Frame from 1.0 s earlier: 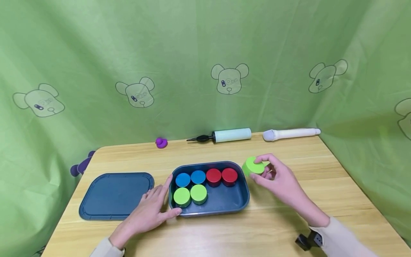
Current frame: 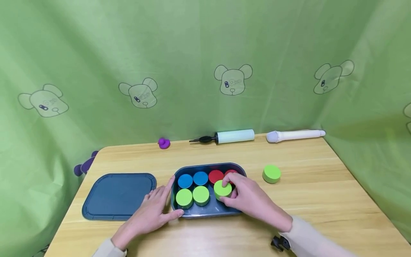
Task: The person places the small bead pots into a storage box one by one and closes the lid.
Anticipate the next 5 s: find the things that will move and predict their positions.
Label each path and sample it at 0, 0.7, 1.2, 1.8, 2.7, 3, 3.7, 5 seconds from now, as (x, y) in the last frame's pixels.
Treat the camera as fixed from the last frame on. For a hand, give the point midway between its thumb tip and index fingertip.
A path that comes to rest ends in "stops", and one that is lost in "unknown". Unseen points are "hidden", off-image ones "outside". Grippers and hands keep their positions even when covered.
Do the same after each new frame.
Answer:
green round bead pot: (272, 173) (272, 173) (272, 173) (272, 173) (272, 174) (270, 175) (267, 172) (239, 189)
right hand: (232, 192) (231, 197) (232, 197) (239, 186) (277, 172) (277, 175) (275, 171) (247, 191)

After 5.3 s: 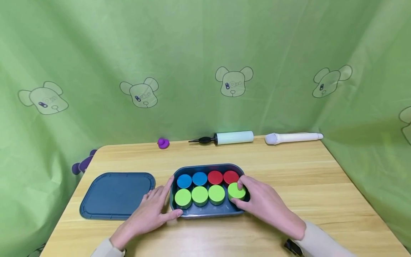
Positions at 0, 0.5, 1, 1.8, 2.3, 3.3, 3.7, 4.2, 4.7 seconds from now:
dark blue storage box lid: (118, 196) (118, 196) (118, 196) (118, 196) (118, 196) (118, 196) (118, 196) (119, 194) (115, 187)
right hand: (245, 194) (245, 198) (245, 198) (246, 183) stops

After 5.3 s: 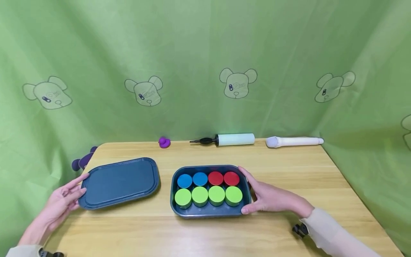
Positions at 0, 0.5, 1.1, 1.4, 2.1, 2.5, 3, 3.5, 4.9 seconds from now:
dark blue storage box lid: (119, 183) (128, 173) (150, 172) (163, 173) (187, 172) (199, 171) (209, 175) (210, 163) (210, 185)
left hand: (99, 181) (108, 175) (128, 171) (141, 169) (164, 165) (174, 163) (179, 167) (181, 168) (190, 179)
right hand: (249, 184) (250, 185) (250, 186) (249, 178) (242, 162) (242, 162) (251, 166) (259, 164) (252, 178)

